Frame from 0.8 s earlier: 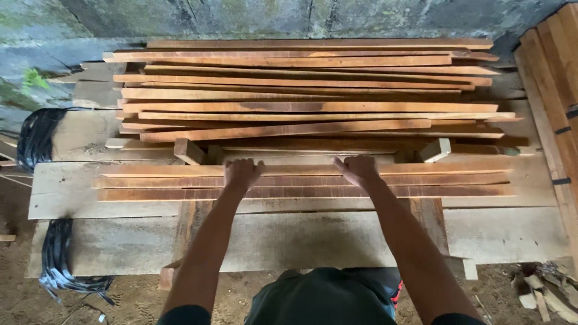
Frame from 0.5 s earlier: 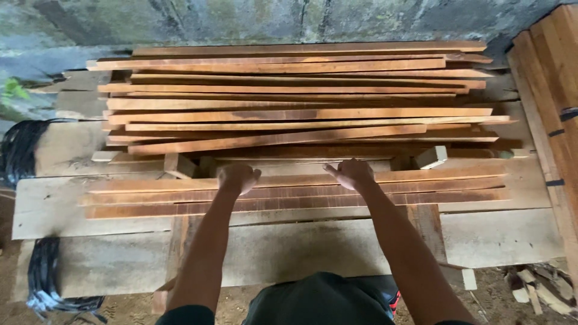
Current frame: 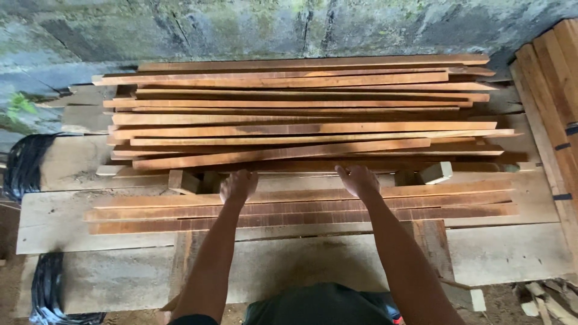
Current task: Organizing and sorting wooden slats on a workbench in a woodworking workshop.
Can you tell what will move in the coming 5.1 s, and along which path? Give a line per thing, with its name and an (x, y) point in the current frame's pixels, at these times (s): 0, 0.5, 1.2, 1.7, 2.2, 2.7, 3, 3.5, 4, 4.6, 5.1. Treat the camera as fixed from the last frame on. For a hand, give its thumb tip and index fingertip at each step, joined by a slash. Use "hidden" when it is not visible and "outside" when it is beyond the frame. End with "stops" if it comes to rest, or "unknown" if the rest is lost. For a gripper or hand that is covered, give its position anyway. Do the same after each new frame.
long orange-brown wooden slat: (289, 104) (289, 104) (289, 104) (289, 104) (289, 104) (289, 104) (287, 106) (289, 107) (292, 112) (293, 140) (294, 175)
left hand: (255, 177)/(252, 187) (253, 177)/(251, 179) (251, 176)/(251, 178) (256, 167)/(255, 170) (236, 130)/(236, 122) (231, 108)/(224, 89) (238, 116)/(230, 99) (237, 119)/(225, 104) (224, 125)/(217, 105) (226, 144)/(210, 130) (226, 181)/(213, 165)
right hand: (335, 171)/(345, 178) (337, 171)/(346, 178) (335, 168)/(343, 175) (339, 164)/(345, 165) (356, 121)/(357, 117) (348, 114)/(355, 99) (347, 115)/(356, 102) (347, 118)/(360, 100) (365, 110)/(373, 102) (375, 146)/(385, 129) (387, 172)/(395, 160)

